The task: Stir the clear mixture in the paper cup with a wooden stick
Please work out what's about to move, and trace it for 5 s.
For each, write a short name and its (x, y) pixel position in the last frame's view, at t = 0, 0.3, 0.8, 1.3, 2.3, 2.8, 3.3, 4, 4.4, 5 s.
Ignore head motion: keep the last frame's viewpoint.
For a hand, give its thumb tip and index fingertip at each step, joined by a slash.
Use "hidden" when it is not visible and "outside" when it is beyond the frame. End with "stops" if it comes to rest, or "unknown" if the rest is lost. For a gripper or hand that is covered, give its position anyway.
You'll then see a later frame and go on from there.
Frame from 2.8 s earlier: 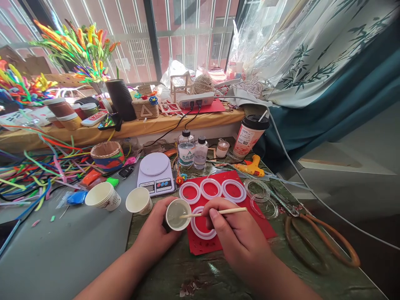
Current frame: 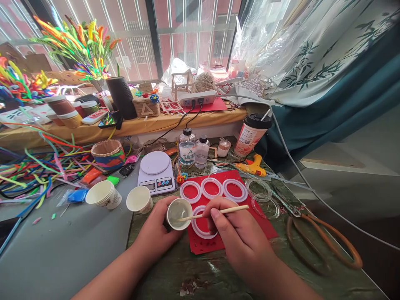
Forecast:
wooden stirring stick: (214, 213) (221, 208) (217, 208) (228, 196) (214, 199) (231, 193) (224, 214) (228, 211) (233, 206) (229, 197)
right hand: (210, 207)/(202, 222) (213, 203)/(205, 218) (213, 199)/(208, 214) (238, 186)/(232, 195) (223, 186)/(220, 194) (251, 184)/(247, 191) (215, 211)/(210, 220) (224, 206)/(216, 216) (233, 200)/(224, 209) (237, 188)/(234, 198)

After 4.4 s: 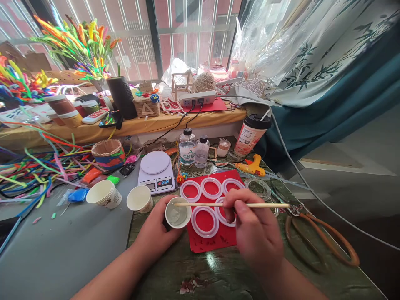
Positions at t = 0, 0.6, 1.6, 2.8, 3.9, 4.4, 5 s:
wooden stirring stick: (232, 205) (228, 196) (223, 209) (219, 209) (219, 207) (214, 211) (214, 213)
right hand: (233, 199)/(223, 207) (236, 187)/(233, 197) (215, 204)/(208, 219) (213, 201)/(207, 218) (212, 203)/(206, 216) (210, 203)/(203, 217) (211, 206)/(204, 221)

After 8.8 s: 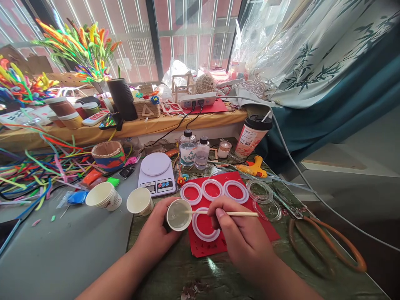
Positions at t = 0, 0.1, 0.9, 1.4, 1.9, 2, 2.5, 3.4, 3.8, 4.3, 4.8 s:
wooden stirring stick: (221, 213) (217, 213) (220, 211) (220, 213) (220, 211) (222, 213) (220, 210) (217, 215) (218, 211) (215, 219) (220, 216)

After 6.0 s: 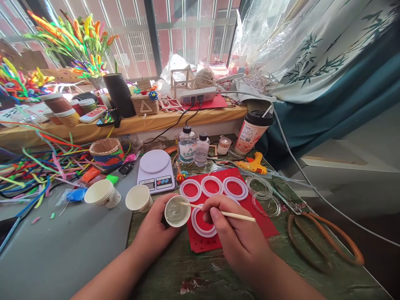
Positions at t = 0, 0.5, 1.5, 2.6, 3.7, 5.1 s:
wooden stirring stick: (217, 212) (214, 216) (211, 221) (217, 215) (214, 216) (223, 212)
right hand: (211, 209)/(202, 221) (209, 213)/(201, 226) (207, 215)/(199, 229) (211, 212)/(202, 226) (209, 211)/(202, 225) (214, 209)/(206, 223)

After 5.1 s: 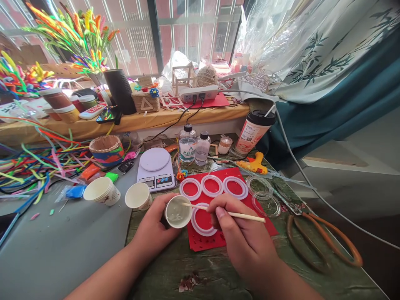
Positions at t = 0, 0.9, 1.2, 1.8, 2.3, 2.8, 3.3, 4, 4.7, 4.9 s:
wooden stirring stick: (223, 212) (220, 221) (214, 217) (208, 218) (216, 214) (219, 209) (221, 215) (218, 211) stops
right hand: (214, 209)/(206, 222) (211, 216)/(203, 228) (211, 214)/(202, 223) (206, 215)/(198, 223) (211, 214)/(202, 217) (220, 204)/(207, 211) (221, 209)/(209, 215) (219, 210)/(206, 214) (215, 209)/(204, 213) (213, 210)/(203, 216)

